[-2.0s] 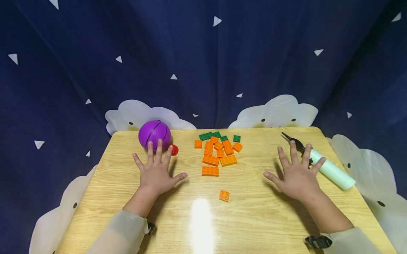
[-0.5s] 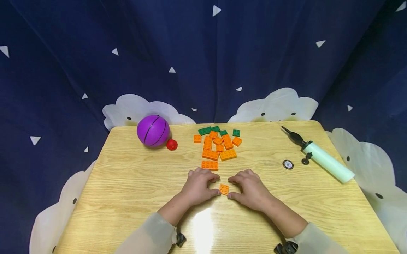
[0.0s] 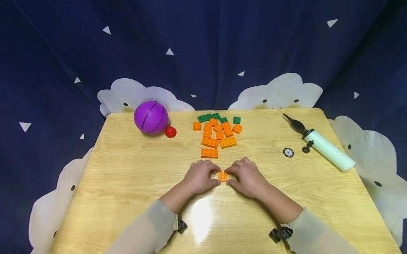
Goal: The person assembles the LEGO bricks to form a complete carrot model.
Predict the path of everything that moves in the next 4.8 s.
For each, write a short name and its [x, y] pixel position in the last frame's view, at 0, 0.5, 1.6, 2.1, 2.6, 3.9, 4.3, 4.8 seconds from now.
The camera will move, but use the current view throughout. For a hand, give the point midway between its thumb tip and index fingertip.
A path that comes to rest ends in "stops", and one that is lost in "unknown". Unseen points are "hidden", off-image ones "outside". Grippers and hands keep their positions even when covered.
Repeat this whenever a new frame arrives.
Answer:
long light orange brick: [228, 142] [228, 142] [228, 142] [228, 142] [229, 146] [225, 168] [224, 171] [224, 174]
left hand: [222, 178] [221, 177] [222, 178] [222, 178] [222, 178] [221, 168] [220, 173] [220, 175]
right hand: [227, 177] [227, 175] [232, 143] [231, 142] [234, 146] [230, 167] [229, 172] [228, 175]

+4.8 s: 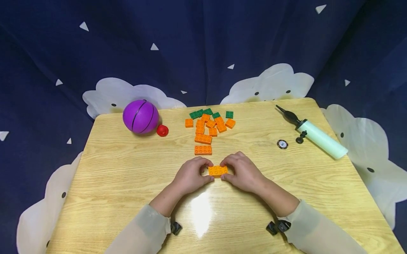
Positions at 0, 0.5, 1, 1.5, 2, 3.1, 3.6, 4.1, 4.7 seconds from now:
long orange brick: [203, 150] [203, 150] [203, 150] [203, 150] [203, 150] [204, 151] [211, 152] [217, 154] [223, 159]
right hand: [223, 171] [223, 172] [223, 172] [221, 160] [215, 152] [209, 151] [215, 152] [220, 153] [225, 158]

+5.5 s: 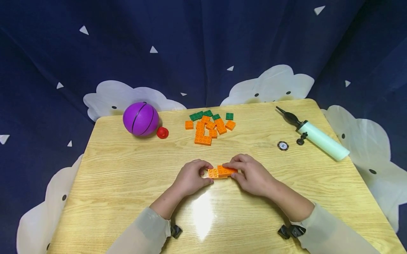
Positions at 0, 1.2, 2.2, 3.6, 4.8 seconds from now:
long orange brick: [203, 140] [203, 140] [203, 140] [203, 140] [199, 150]
left hand: [215, 175] [215, 174] [210, 170] [203, 141] [200, 151]

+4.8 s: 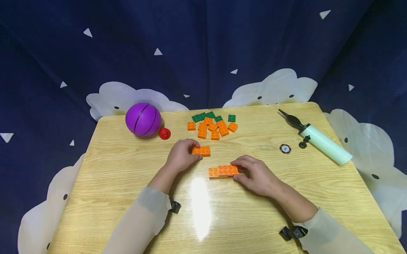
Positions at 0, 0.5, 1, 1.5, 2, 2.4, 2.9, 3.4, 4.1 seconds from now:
long orange brick: [202, 151] [201, 158] [204, 162] [207, 167] [208, 169] stops
left hand: [202, 152] [203, 158] [206, 163] [209, 168] [212, 171] stops

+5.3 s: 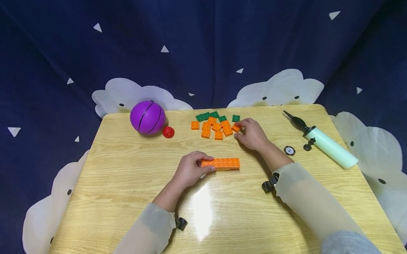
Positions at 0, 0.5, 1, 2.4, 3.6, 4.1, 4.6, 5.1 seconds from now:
small orange square brick: [236, 128] [237, 130] [240, 135] [238, 151] [236, 161] stops
right hand: [237, 129] [240, 131] [242, 136] [239, 151] [237, 161] [237, 162] [236, 152] [235, 144]

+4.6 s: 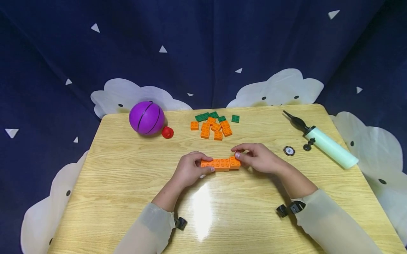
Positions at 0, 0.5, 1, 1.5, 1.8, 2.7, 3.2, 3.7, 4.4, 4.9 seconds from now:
small orange square brick: [228, 132] [228, 132] [228, 132] [227, 131] [227, 132] [230, 141] [230, 144] [227, 147] [223, 157] [224, 160]
right hand: [235, 153] [235, 145] [232, 140] [231, 135] [231, 134] [233, 142] [233, 144] [229, 147] [225, 157] [225, 160]

